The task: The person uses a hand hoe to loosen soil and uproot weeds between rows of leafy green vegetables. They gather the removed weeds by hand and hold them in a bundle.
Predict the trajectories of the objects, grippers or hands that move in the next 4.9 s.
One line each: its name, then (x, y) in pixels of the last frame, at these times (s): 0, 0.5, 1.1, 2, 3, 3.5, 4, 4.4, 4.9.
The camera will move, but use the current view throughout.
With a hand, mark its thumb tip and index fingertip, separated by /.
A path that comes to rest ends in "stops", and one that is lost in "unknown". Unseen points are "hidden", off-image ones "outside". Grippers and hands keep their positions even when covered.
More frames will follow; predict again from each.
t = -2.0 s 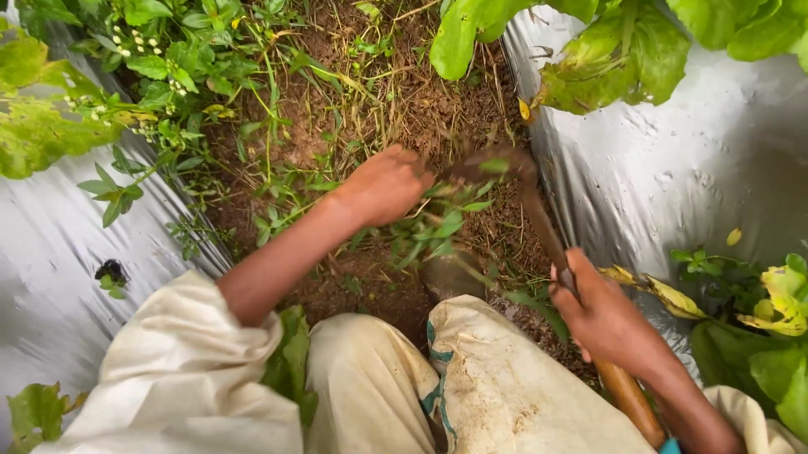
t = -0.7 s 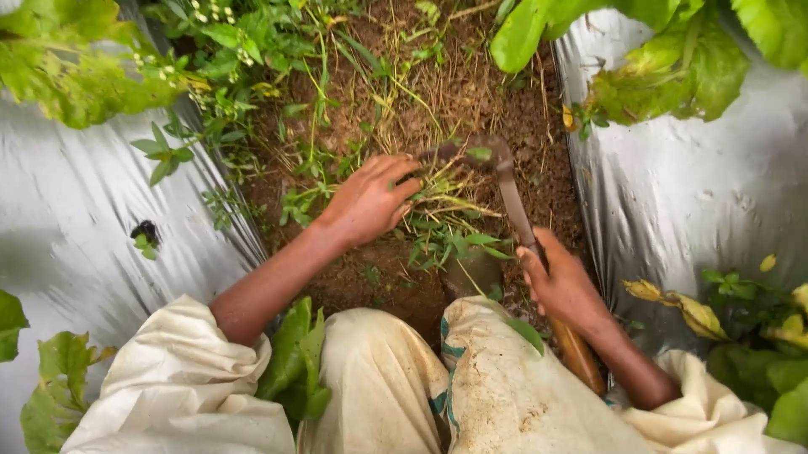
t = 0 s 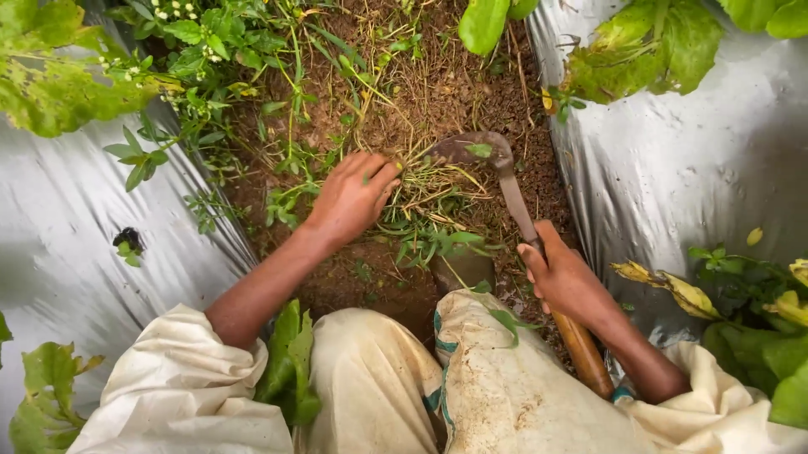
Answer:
curved hand hoe with wooden handle: (523, 221) (597, 157) (578, 151) (520, 143) (541, 127) (503, 99) (486, 99) (487, 114) (460, 105)
bundle of grassy weeds: (427, 206) (429, 194) (429, 194) (429, 194) (419, 203) (400, 204) stops
left hand: (389, 185)/(396, 174) (419, 133)/(420, 127) (411, 119)/(418, 114) (401, 124)/(410, 135) (408, 161)/(391, 158) (378, 84)/(361, 58) (337, 100)/(353, 72) (339, 105)/(362, 93) (353, 113)/(361, 107)
right hand: (533, 248)/(526, 242) (584, 189)/(592, 164) (565, 180)/(570, 167) (521, 175)/(524, 164) (527, 158)/(528, 141) (489, 122)/(494, 107) (477, 117)/(483, 108) (483, 139)/(487, 127) (455, 126)/(460, 118)

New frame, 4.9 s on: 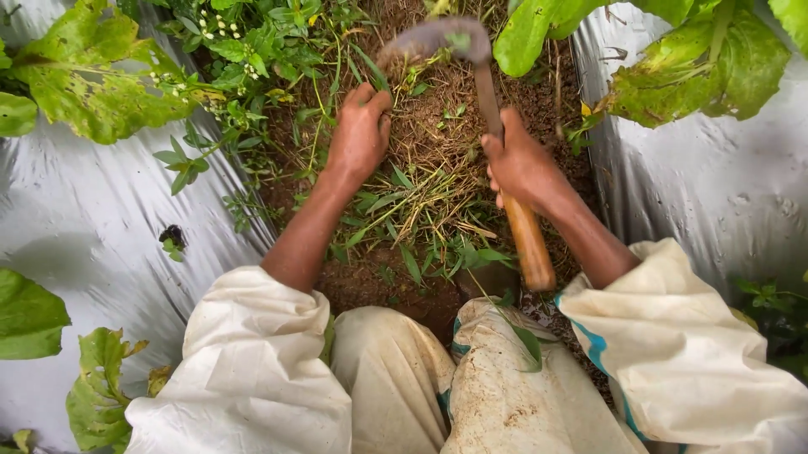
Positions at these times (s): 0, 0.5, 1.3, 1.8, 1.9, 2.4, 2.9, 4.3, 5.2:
curved hand hoe with wooden handle: (491, 116) (531, 88) (548, 95) (502, 89) (515, 69) (517, 189) (529, 177) (572, 115) (472, 21)
bundle of grassy weeds: (423, 214) (423, 214) (423, 214) (423, 214) (423, 214) (429, 212) (438, 218) (401, 226) (401, 226)
left hand: (383, 119)/(391, 113) (386, 125)/(392, 123) (392, 134)/(395, 126) (394, 131)/(397, 127) (394, 131)/(399, 128) (394, 146)/(397, 146) (414, 175)/(413, 171) (433, 100)/(415, 35) (304, 59)/(304, 43)
right hand: (485, 137)/(490, 129) (519, 106)/(520, 91) (537, 116)/(545, 95) (503, 118)/(502, 98) (506, 93)/(511, 67) (520, 215)/(518, 195) (537, 211)/(532, 182) (556, 141)/(571, 111) (454, 41)/outside

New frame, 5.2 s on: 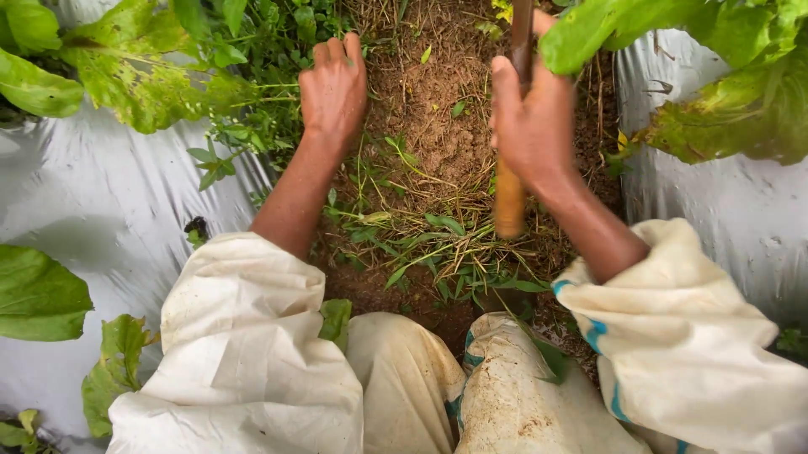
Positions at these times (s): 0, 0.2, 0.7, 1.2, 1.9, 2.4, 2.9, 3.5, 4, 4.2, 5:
curved hand hoe with wooden handle: (521, 44) (472, 109) (442, 97) (487, 74) (515, 145) (548, 104) (535, 205) (552, 223) (570, 159) (554, 149) (737, 389)
bundle of grassy weeds: (442, 240) (442, 240) (442, 240) (442, 240) (442, 240) (442, 240) (439, 239) (454, 239) (460, 236) (466, 241) (441, 227)
left hand: (340, 63)/(342, 48) (340, 70)/(343, 61) (332, 92)/(342, 68) (360, 112)/(357, 103) (399, 161)/(399, 150) (425, 191)/(425, 175) (441, 211)/(438, 195) (452, 204)/(442, 161) (452, 232)/(436, 194) (451, 235)/(437, 201) (447, 413)/(443, 374)
right hand: (500, 62)/(515, 17) (474, 140)/(473, 118) (453, 131)/(450, 103) (477, 105)/(485, 89) (517, 170)/(516, 154) (538, 134)/(550, 144) (538, 230)/(531, 202) (550, 248)/(544, 210) (565, 185)/(567, 173) (559, 175)/(555, 146) (733, 453)/(733, 403)

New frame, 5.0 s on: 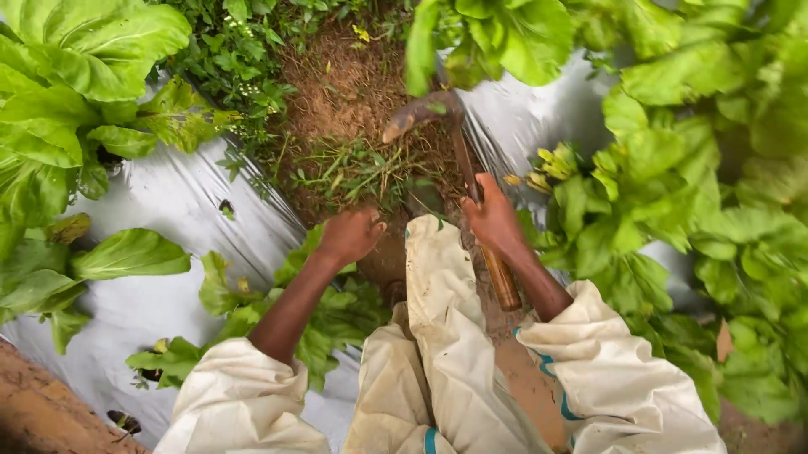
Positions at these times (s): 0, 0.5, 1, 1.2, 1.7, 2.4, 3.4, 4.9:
curved hand hoe with wooden handle: (468, 174) (521, 271) (498, 207) (474, 160) (452, 132) (465, 176) (452, 177) (429, 149)
bundle of grassy weeds: (364, 173) (364, 173) (364, 173) (364, 173) (364, 173) (383, 170) (411, 170) (402, 201)
left hand: (380, 228)/(378, 219) (358, 268)/(341, 254) (368, 199)/(344, 189) (362, 168)/(341, 161) (362, 147)/(350, 139) (351, 152)/(337, 159) (409, 173)/(407, 184) (320, 191)/(323, 205)
right hand: (471, 195)/(473, 181) (515, 294)/(514, 284) (495, 222)/(495, 215) (469, 173)/(467, 162) (457, 149)/(457, 132) (463, 193)/(464, 186) (452, 191)/(450, 185) (426, 163)/(431, 154)

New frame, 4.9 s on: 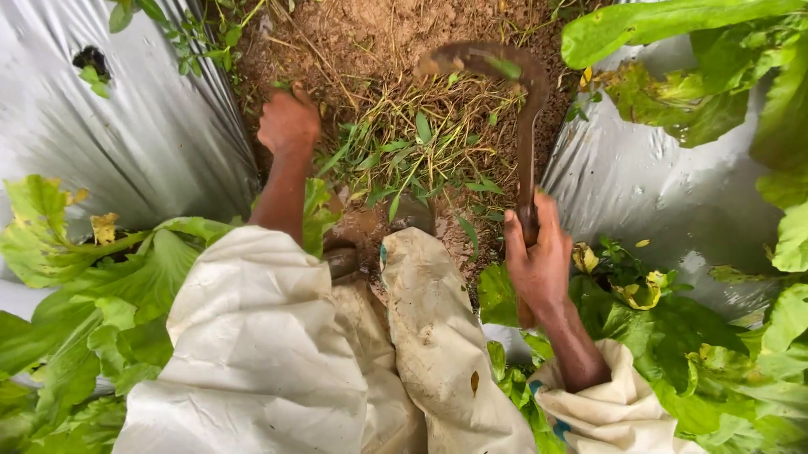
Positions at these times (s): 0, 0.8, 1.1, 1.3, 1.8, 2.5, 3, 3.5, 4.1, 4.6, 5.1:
curved hand hoe with wooden handle: (525, 189) (369, 95) (378, 113) (377, 88) (369, 105) (461, 166) (601, 234) (602, 368) (588, 385) (571, 344) (565, 158)
left hand: (298, 88)/(294, 109) (312, 131)/(308, 137) (311, 133)/(311, 134) (325, 138)/(327, 143) (362, 160)/(364, 163) (406, 189)/(408, 177) (388, 199)/(367, 188) (350, 348)/(308, 299) (328, 376)/(336, 338) (291, 259)/(303, 222) (396, 30)/outside
right hand: (510, 213)/(520, 195) (374, 124)/(369, 98) (388, 155)/(382, 136) (373, 123)/(372, 103) (379, 158)/(370, 138) (474, 210)/(473, 182) (573, 267)/(582, 247) (588, 381)/(586, 366) (573, 411)/(574, 397) (561, 369)/(562, 339) (529, 210)/(538, 183)

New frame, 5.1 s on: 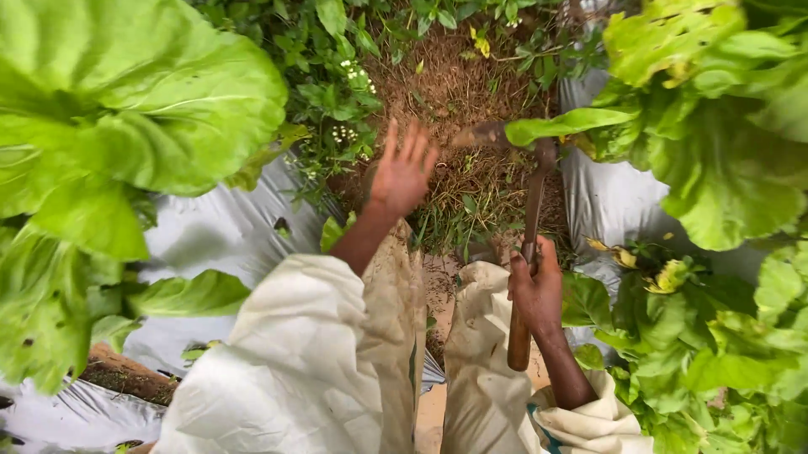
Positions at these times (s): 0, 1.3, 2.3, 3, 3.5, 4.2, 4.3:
curved hand hoe with wooden handle: (533, 221) (389, 125) outside (478, 144) outside (462, 30) outside
clump of long-stemmed leafy weeds: (347, 107) (338, 92) (355, 99) (410, 166) (343, 150) (335, 172) (327, 177)
left hand: (421, 174)/(432, 142) (360, 128)/(352, 134) (375, 149)/(372, 137) (412, 223)/(406, 211) (345, 181)/(339, 196) (351, 211)/(324, 203) (329, 204)/(304, 194)
right hand: (519, 256)/(522, 238) (397, 155)/(395, 142) outside (476, 166)/(479, 157) outside (459, 60)/(458, 49) outside

